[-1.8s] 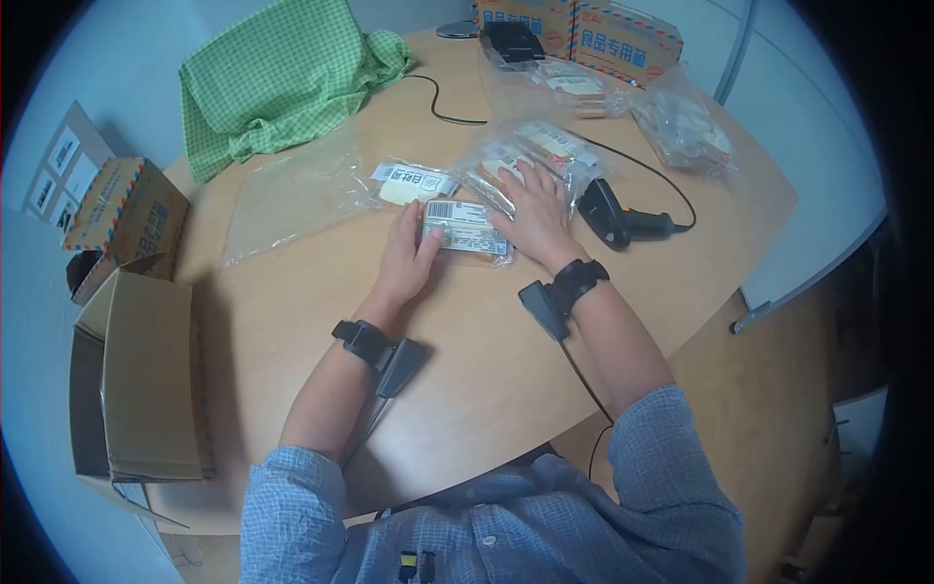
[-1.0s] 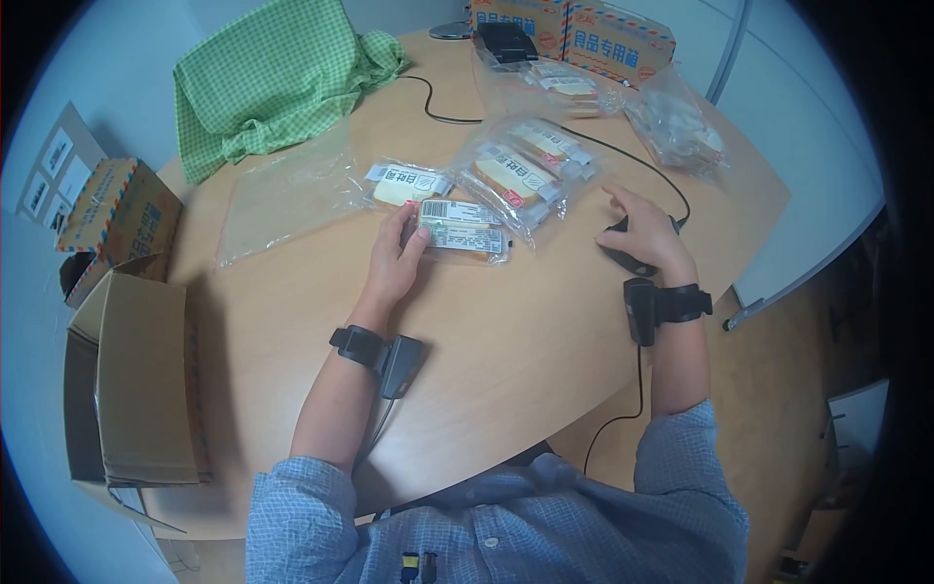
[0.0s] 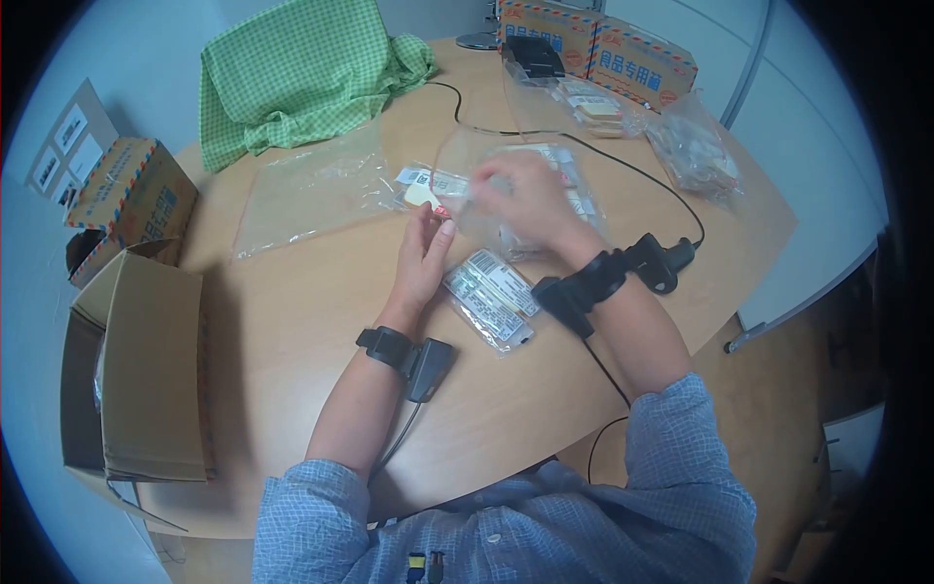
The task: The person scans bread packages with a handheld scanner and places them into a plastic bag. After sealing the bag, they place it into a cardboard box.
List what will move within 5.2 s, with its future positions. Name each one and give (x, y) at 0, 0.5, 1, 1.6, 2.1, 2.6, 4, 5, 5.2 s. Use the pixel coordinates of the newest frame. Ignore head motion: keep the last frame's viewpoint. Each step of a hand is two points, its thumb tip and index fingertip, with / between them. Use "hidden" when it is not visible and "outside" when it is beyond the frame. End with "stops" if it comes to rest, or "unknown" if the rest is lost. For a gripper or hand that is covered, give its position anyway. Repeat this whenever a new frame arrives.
clear zip bag: (518, 187) (515, 189) (562, 156) (577, 144) (621, 149) (598, 70) (300, 208) (300, 216) (300, 216)
wrapped bread slice: (492, 299) (502, 298) (495, 278) stops
left hand: (446, 222)/(428, 202) (491, 279)/(450, 209) (479, 259)/(438, 208) (479, 259)/(443, 225) (446, 240)/(412, 209) (456, 235)/(437, 206) (209, 195)/(183, 186) (452, 270)/(433, 220) (455, 267)/(435, 218)
right hand: (488, 189)/(484, 178) (582, 188)/(587, 188) (576, 93)/(579, 97) (613, 26)/(616, 33) outside outside (515, 216)/(509, 209) (647, 152)/(646, 151) (635, 139)/(630, 134)

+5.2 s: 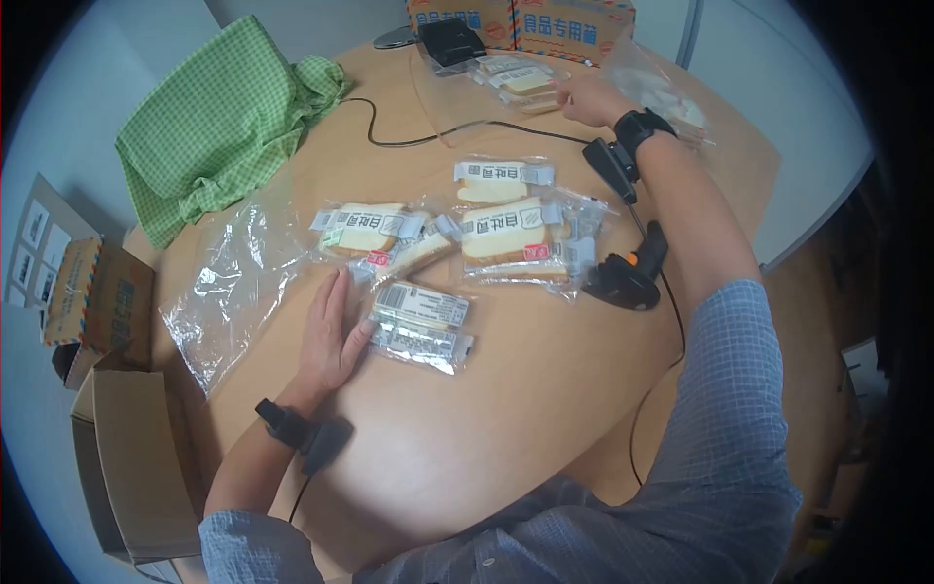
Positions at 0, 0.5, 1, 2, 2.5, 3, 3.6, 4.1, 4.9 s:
clear zip bag: (504, 85) (489, 81) (507, 109) (490, 140) (428, 140) (500, 27) (207, 148) (257, 254) (228, 279)
left hand: (373, 325)/(343, 274) (375, 323)/(343, 274) (374, 322)/(342, 275) (374, 322)/(345, 278) (372, 322)/(344, 279) (374, 322)/(344, 279) (347, 320)/(327, 281) (350, 321)/(334, 288) (355, 317)/(343, 287)
right hand: (570, 110)/(563, 105) (512, 98)/(513, 100) (572, 112)/(562, 114) (497, 39)/(503, 45) outside unknown

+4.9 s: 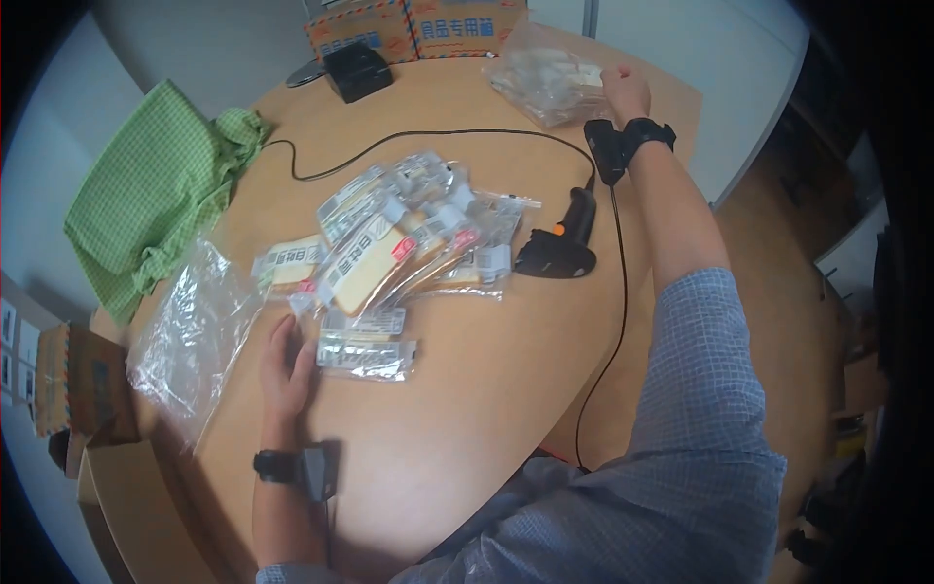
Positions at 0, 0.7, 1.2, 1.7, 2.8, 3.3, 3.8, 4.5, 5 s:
clear zip bag: (543, 79) (543, 79) (440, 120) (398, 154) (228, 136) (121, 225) (164, 341) stops
left hand: (308, 347)/(292, 321) (315, 339)/(301, 317) (314, 340)/(301, 322) (315, 340)/(298, 323) (319, 342)/(293, 313) (302, 341)/(292, 322) (306, 343)/(289, 321) (318, 337)/(292, 306) (323, 333)/(295, 306)
right hand: (598, 66)/(618, 67) outside (510, 41)/(501, 61) (466, 113)/(477, 128) unknown

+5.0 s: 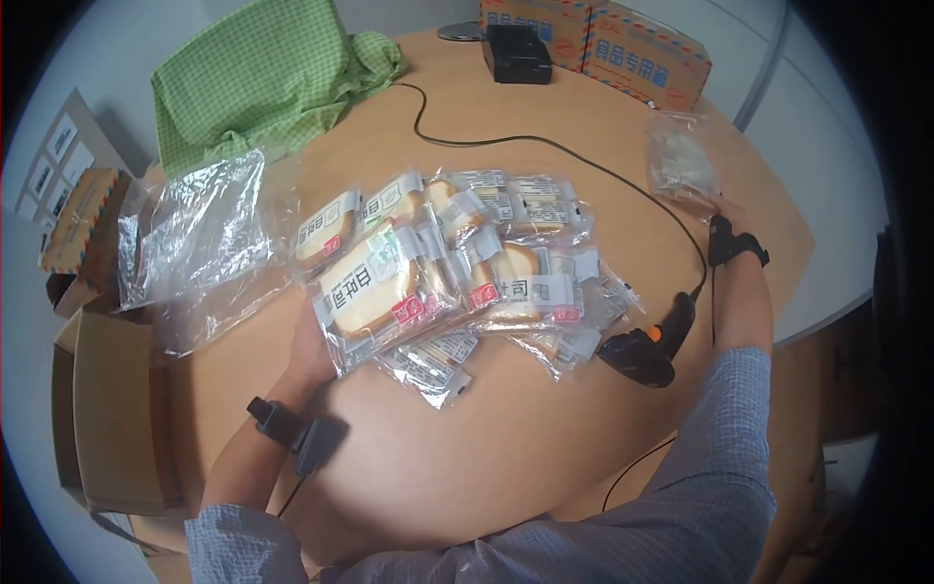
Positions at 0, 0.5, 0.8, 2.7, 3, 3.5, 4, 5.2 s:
clear zip bag: (682, 158) (651, 93) (524, 172) (514, 119) (583, 111) (726, 161) (245, 512) (148, 276)
left hand: (378, 322)/(361, 278) (376, 325)/(357, 278) (375, 325)/(352, 274) (356, 308)/(353, 281) (360, 314)/(354, 285) (372, 321)/(360, 286) (314, 338)/(311, 319) (144, 313)/(143, 283)
right hand: (712, 187)/(707, 199) (704, 95)/(701, 88) (619, 164)/(620, 138) unknown

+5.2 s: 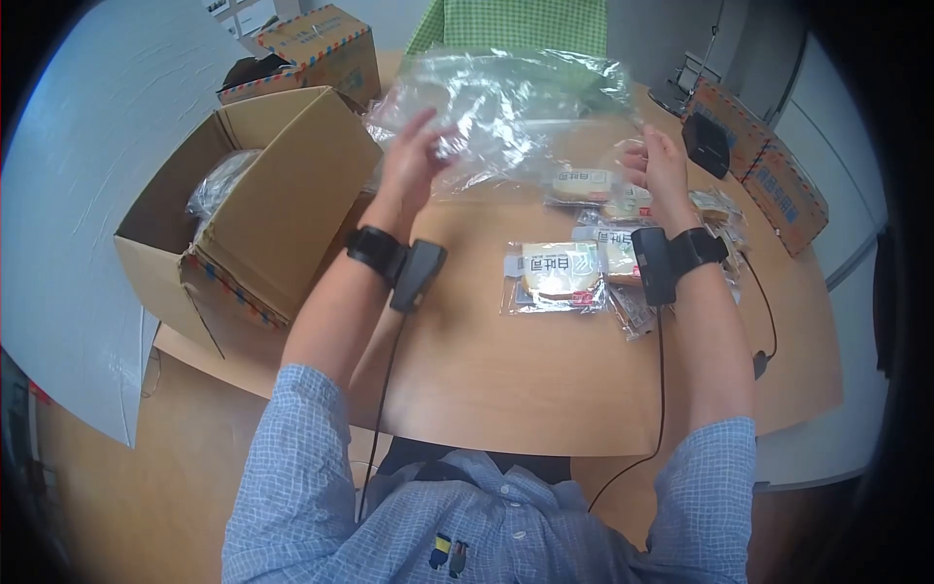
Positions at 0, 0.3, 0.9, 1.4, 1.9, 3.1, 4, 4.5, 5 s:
black handheld barcode scanner: (760, 364) (760, 364) (760, 364) (760, 364) (760, 364) (833, 364) (639, 272) (594, 234) (542, 288)
clear zip bag: (511, 109) (487, 109) (458, 136) (450, 126) stops
wrapped bread slice: (558, 276) (558, 276) (553, 269) (571, 277) (600, 276) (600, 276) (551, 256) (451, 216) (477, 222)
left hand: (434, 131)/(432, 112) (494, 133)/(492, 78) (491, 167)/(473, 141) (548, 244)/(552, 191) (550, 312)/(566, 253) (561, 321)/(568, 255) (532, 255)/(532, 249) (448, 198)/(487, 210) (473, 208)/(505, 228)
right hand: (647, 128)/(635, 132) (636, 181)/(626, 177) (566, 304)/(576, 259) (584, 312)/(592, 275) (715, 339)/(713, 309) (805, 377)/(817, 316) (630, 314)/(645, 276) (612, 280)/(605, 229) (572, 320)/(559, 276)

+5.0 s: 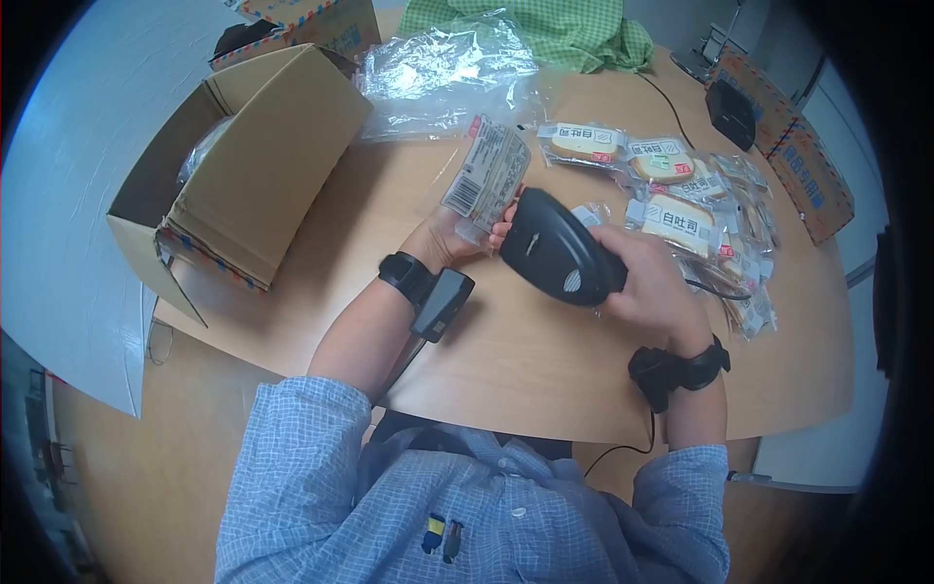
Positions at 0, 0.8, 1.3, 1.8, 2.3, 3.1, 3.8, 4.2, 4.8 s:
black handheld barcode scanner: (562, 253) (672, 196) (626, 210) (583, 239) (645, 202) (670, 197) (588, 241) (681, 194) (734, 200)
wrapped bread slice: (485, 175) (430, 195) stops
wrapped bread slice: (582, 145) (592, 147) (545, 120) (548, 159) (465, 114) (462, 157) (462, 157) (462, 157) hidden
wrapped bread slice: (632, 264) (632, 264) (632, 264) (632, 264) (632, 264) (650, 243) (542, 156) (518, 208) (456, 157)
left hand: (481, 161)/(519, 184) (569, 175)/(576, 132) (533, 94)/(532, 104) (541, 127)/(544, 138) (454, 100)/(456, 98) (605, 232)/(612, 215) (517, 116)/(531, 132) (510, 237)/(519, 209) (614, 185)/(631, 154)
right hand: (596, 292)/(582, 239) (660, 228)/(682, 204) (634, 242)/(649, 196) (606, 265)/(602, 220) (645, 233)/(663, 196) (659, 224)/(687, 203) (609, 271)/(609, 231) (667, 224)/(695, 196) (705, 218)/(727, 211)

